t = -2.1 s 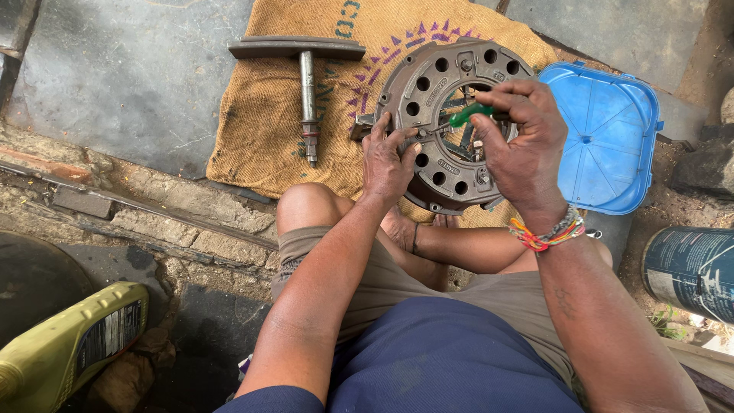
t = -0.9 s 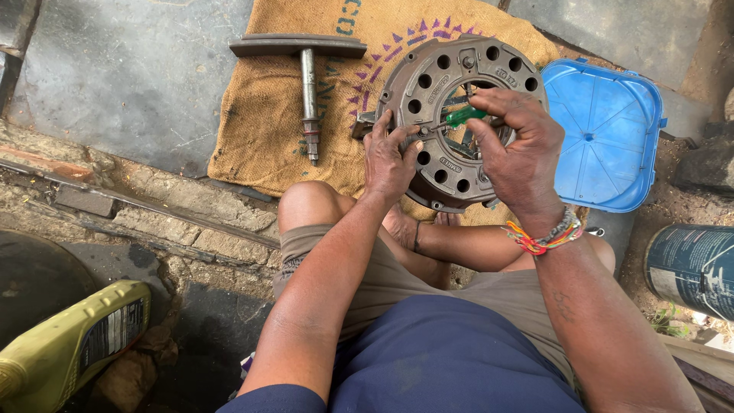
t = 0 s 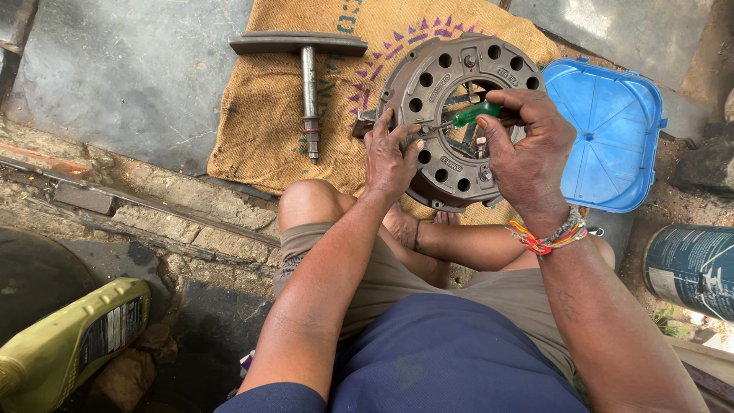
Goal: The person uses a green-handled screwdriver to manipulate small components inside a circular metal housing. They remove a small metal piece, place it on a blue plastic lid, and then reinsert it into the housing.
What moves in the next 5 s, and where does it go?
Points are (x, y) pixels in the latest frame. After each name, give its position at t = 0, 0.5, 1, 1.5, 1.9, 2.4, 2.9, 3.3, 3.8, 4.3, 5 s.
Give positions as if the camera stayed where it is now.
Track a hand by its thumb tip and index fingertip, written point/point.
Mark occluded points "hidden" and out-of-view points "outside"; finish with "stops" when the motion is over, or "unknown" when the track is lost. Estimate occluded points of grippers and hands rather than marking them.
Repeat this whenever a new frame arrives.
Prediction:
right hand: (480, 117)/(492, 97) (480, 114)/(485, 92) (470, 120)/(476, 105) (485, 118)/(487, 98) (486, 116)/(492, 98) (482, 118)/(490, 99) (495, 113)/(495, 90) (480, 114)/(489, 95) (488, 117)/(492, 94) (483, 117)/(481, 97) (476, 119)/(482, 97)

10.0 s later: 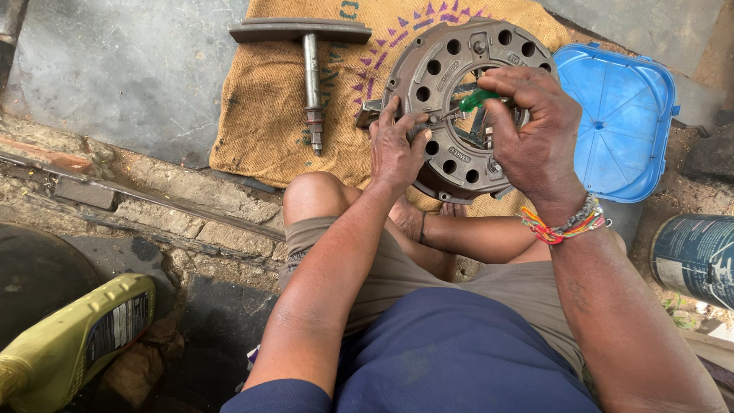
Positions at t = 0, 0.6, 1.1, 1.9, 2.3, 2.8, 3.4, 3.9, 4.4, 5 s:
left hand: (427, 138)/(425, 119) (428, 137)/(424, 117) (427, 136)/(423, 117) (428, 137)/(424, 117) (427, 136)/(424, 116) (428, 136)/(424, 116) (428, 137)/(424, 118) (429, 137)/(425, 118) (429, 136)/(425, 117) (441, 128)/(438, 115)
right hand: (489, 102)/(484, 88) (486, 104)/(483, 83) (486, 106)/(483, 90) (483, 106)/(477, 89) (490, 109)/(483, 87) (488, 103)/(484, 89) (492, 105)/(490, 88) (484, 109)/(486, 93) (492, 113)/(492, 99) (494, 116)/(506, 96)

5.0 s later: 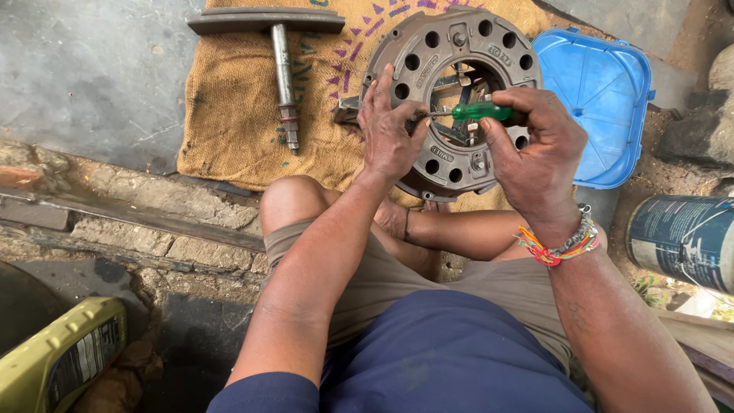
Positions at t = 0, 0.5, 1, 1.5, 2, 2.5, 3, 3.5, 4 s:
green-handled screwdriver: (469, 112) (454, 109) (453, 108) (453, 107) (456, 105) (455, 111) (472, 116) (516, 137) (527, 181)
right hand: (486, 119)/(499, 99) (475, 115)/(481, 96) (480, 112)/(473, 96) (475, 112)/(479, 88) (475, 105)/(484, 88) (478, 117)/(474, 97) (496, 130)/(501, 106) (546, 141)/(565, 118) (540, 194)/(557, 171)

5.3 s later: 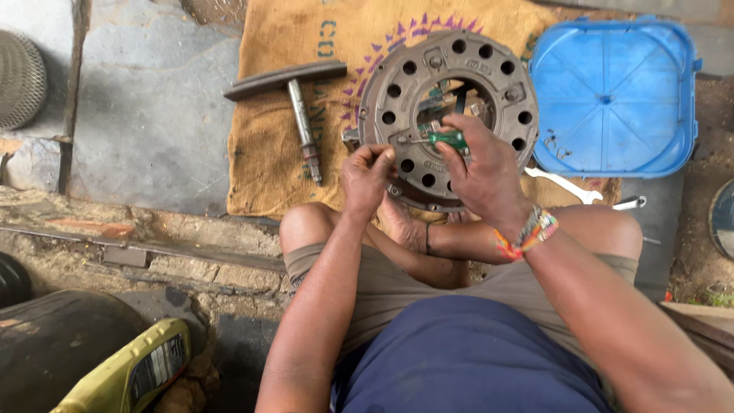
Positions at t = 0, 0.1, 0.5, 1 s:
green-handled screwdriver: (440, 139) (443, 133) (459, 130) (518, 159)
left hand: (393, 153)/(395, 150) (397, 155)/(397, 147) (398, 159)/(394, 140) (405, 121)/(410, 106)
right hand: (437, 145)/(447, 118) (443, 143)/(458, 121) (464, 128)/(481, 114) (547, 140)/(547, 132)

